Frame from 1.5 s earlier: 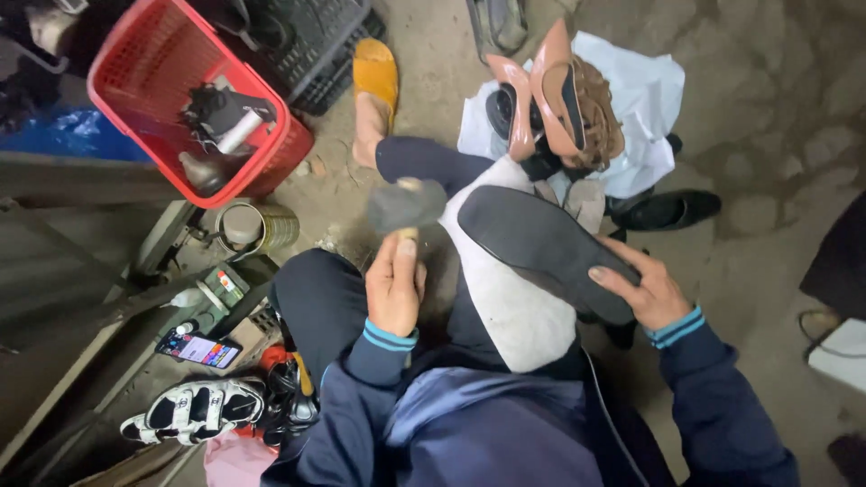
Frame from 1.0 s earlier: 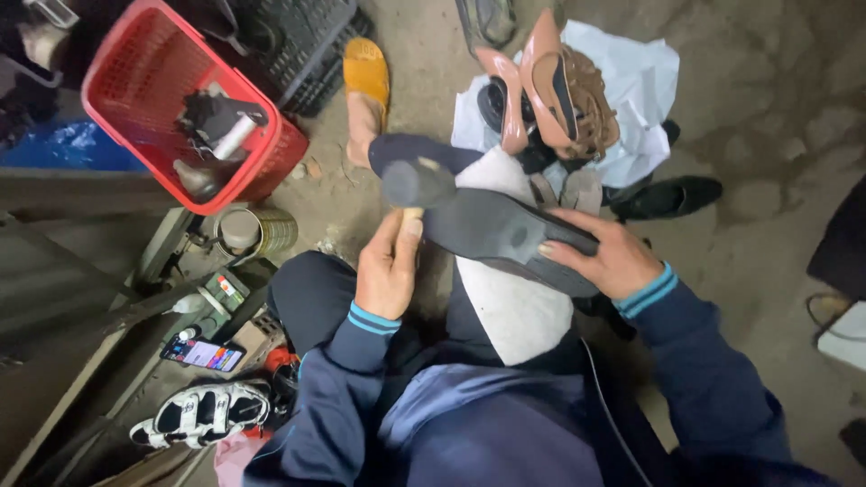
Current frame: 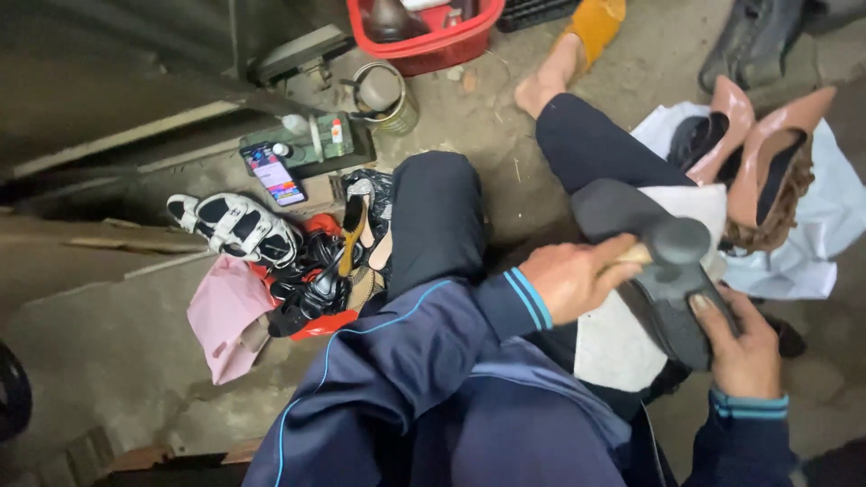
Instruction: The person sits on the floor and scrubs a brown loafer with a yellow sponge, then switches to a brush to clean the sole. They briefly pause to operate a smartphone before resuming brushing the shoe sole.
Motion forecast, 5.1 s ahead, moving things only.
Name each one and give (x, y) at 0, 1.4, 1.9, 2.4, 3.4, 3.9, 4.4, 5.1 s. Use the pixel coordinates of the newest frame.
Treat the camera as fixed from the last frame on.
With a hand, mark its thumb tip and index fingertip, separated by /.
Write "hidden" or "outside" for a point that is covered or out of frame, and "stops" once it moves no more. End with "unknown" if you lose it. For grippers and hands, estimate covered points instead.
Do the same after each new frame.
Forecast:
brown leather shoe with black sole: (652, 268) (733, 262) (726, 265) (759, 220) (747, 243) hidden hidden (745, 245)
rubber mallet with wooden handle: (663, 246) (645, 341) (518, 271) (605, 298) (371, 208) (382, 203) stops
black smartphone with lit screen: (273, 174) (273, 174) (273, 174) (273, 174) (273, 174) (271, 176) (269, 173) (356, 209)
left hand: (640, 277)/(641, 247) (593, 370)/(622, 319) (501, 309)/(511, 260) (572, 324)/(587, 288) (378, 238)/(372, 224) (309, 194)/(264, 195) (303, 184)/(250, 182) (385, 246)/(325, 212)
right hand: (703, 302)/(708, 292) (777, 376)/(754, 334) (761, 291)/(753, 298) (771, 235)/(783, 235) (781, 279)/(782, 251) unknown

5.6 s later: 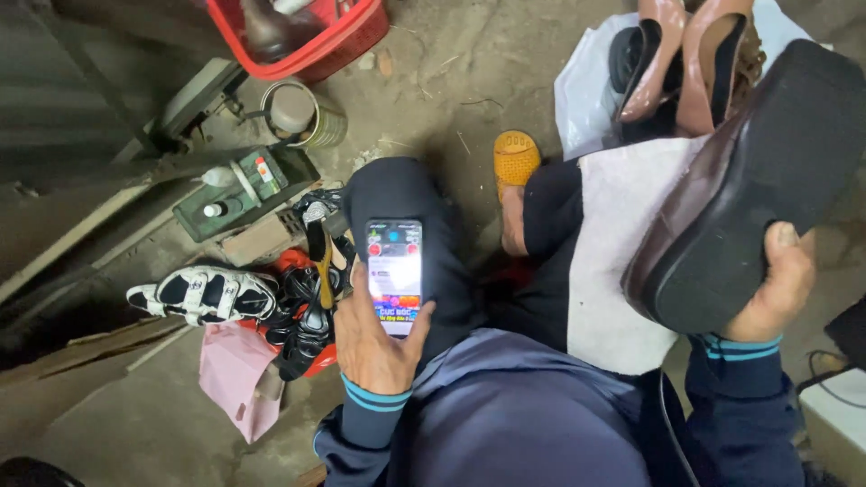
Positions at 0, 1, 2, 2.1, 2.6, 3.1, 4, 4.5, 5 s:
brown leather shoe with black sole: (747, 189) (736, 197) (721, 188) (721, 188) (719, 190) hidden hidden hidden hidden
black smartphone with lit screen: (395, 276) (396, 296) (387, 299) (386, 298) (375, 293) (371, 287) (361, 283) stops
left hand: (429, 304)/(356, 269) (431, 328)/(344, 292) (406, 345)/(363, 294) (406, 345)/(364, 294) (396, 346)/(360, 292) (391, 343)/(361, 287) (386, 341)/(363, 285) (380, 340)/(365, 285) (379, 339)/(366, 285)
right hand: (780, 232)/(785, 182) (791, 231)/(794, 183) (758, 206)/(767, 153) (758, 206)/(774, 156) (766, 206)/(769, 164) unknown

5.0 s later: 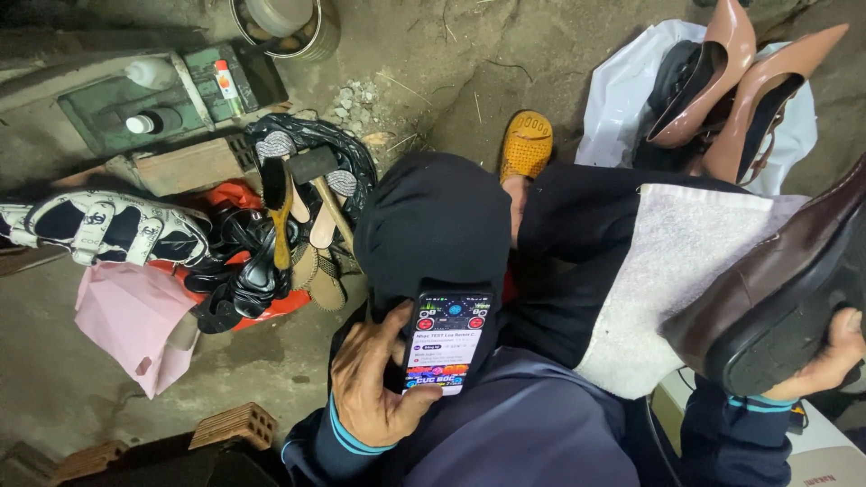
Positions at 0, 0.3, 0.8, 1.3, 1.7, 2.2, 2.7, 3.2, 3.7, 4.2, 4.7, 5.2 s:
brown leather shoe with black sole: hidden hidden hidden (796, 287) (786, 302) (695, 353) (694, 326) (671, 305) (684, 316) (685, 317) (680, 311) (680, 306)
black smartphone with lit screen: (445, 342) (445, 342) (443, 340) (439, 340) (424, 329) (415, 324) (408, 317) (409, 300) (409, 298) (408, 295) (406, 291) (350, 290)
left hand: (435, 394)/(404, 309) (435, 392)/(403, 308) (433, 387)/(402, 306) (425, 379)/(391, 311) (446, 372)/(380, 317) (449, 360)/(367, 313) (446, 357)/(356, 310) (455, 322)/(360, 278) (452, 324)/(356, 277) (451, 321)/(358, 271) (452, 311)/(360, 264) (385, 308)/(284, 271)

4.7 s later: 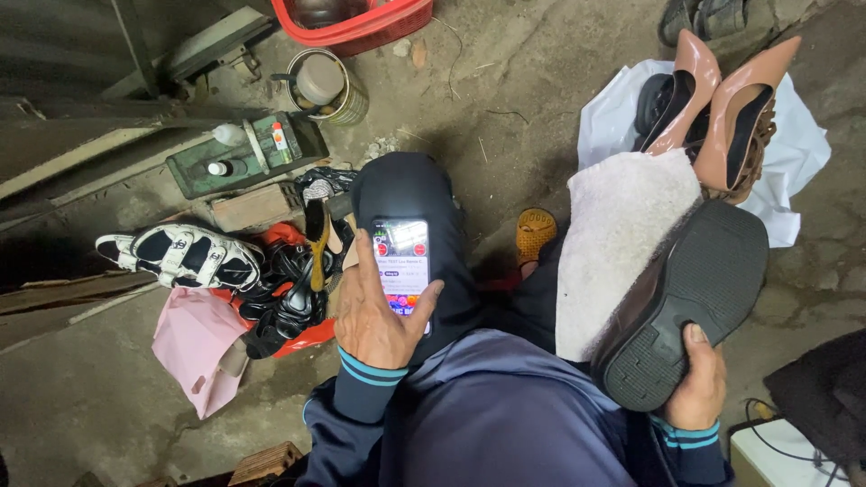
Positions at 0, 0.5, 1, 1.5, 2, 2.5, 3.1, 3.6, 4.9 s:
brown leather shoe with black sole: (682, 304) (686, 303) (700, 308) (701, 312) (701, 308) (695, 307) (697, 312) (707, 319) (742, 208)
rubber mallet with wooden handle: (348, 212) (348, 212) (348, 212) (348, 212) (348, 212) (348, 212) (354, 214) (360, 219) (444, 260)
black smartphone with lit screen: (402, 271) (358, 276) (270, 256) (267, 226) (268, 229) (271, 230) (278, 233) stops
left hand: (438, 283)/(358, 235) (386, 288)/(304, 249) (294, 260)/(230, 249) (288, 231)/(230, 219) (291, 231)/(231, 220) (292, 237)/(237, 225) (373, 260)/(365, 248) (386, 256)/(365, 247) (454, 292)/(450, 291)
right hand: (694, 337)/(688, 324) (700, 338)/(695, 327) (715, 339)/(717, 328) (727, 335)/(734, 320) (725, 331)/(733, 301) (722, 332)/(730, 303) (725, 335)/(730, 311) (737, 347)/(731, 324) (779, 220)/(760, 190)

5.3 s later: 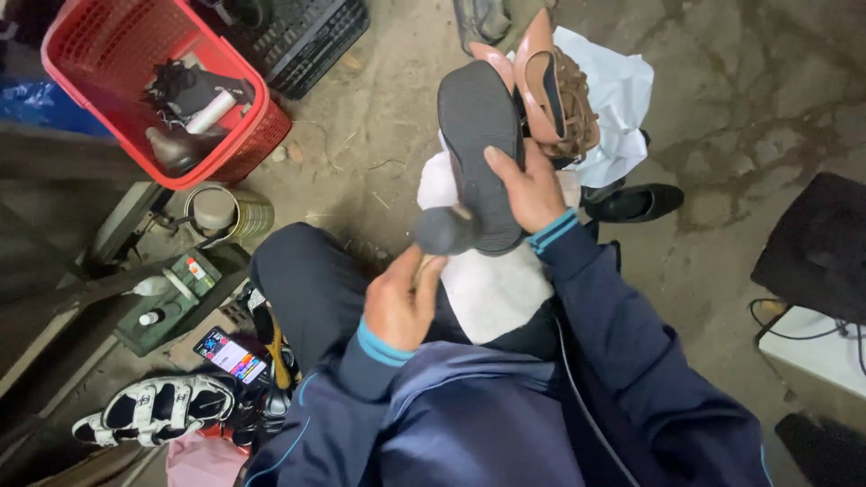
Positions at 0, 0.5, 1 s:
brown leather shoe with black sole: (482, 153) (494, 158) (518, 176)
rubber mallet with wooden handle: (440, 239) (468, 271) (470, 288)
left hand: (433, 263)/(431, 253) (454, 293)/(456, 281) (459, 308)/(451, 272)
right hand: (481, 133)/(502, 119) (492, 147)/(506, 141) (548, 158)/(566, 151)

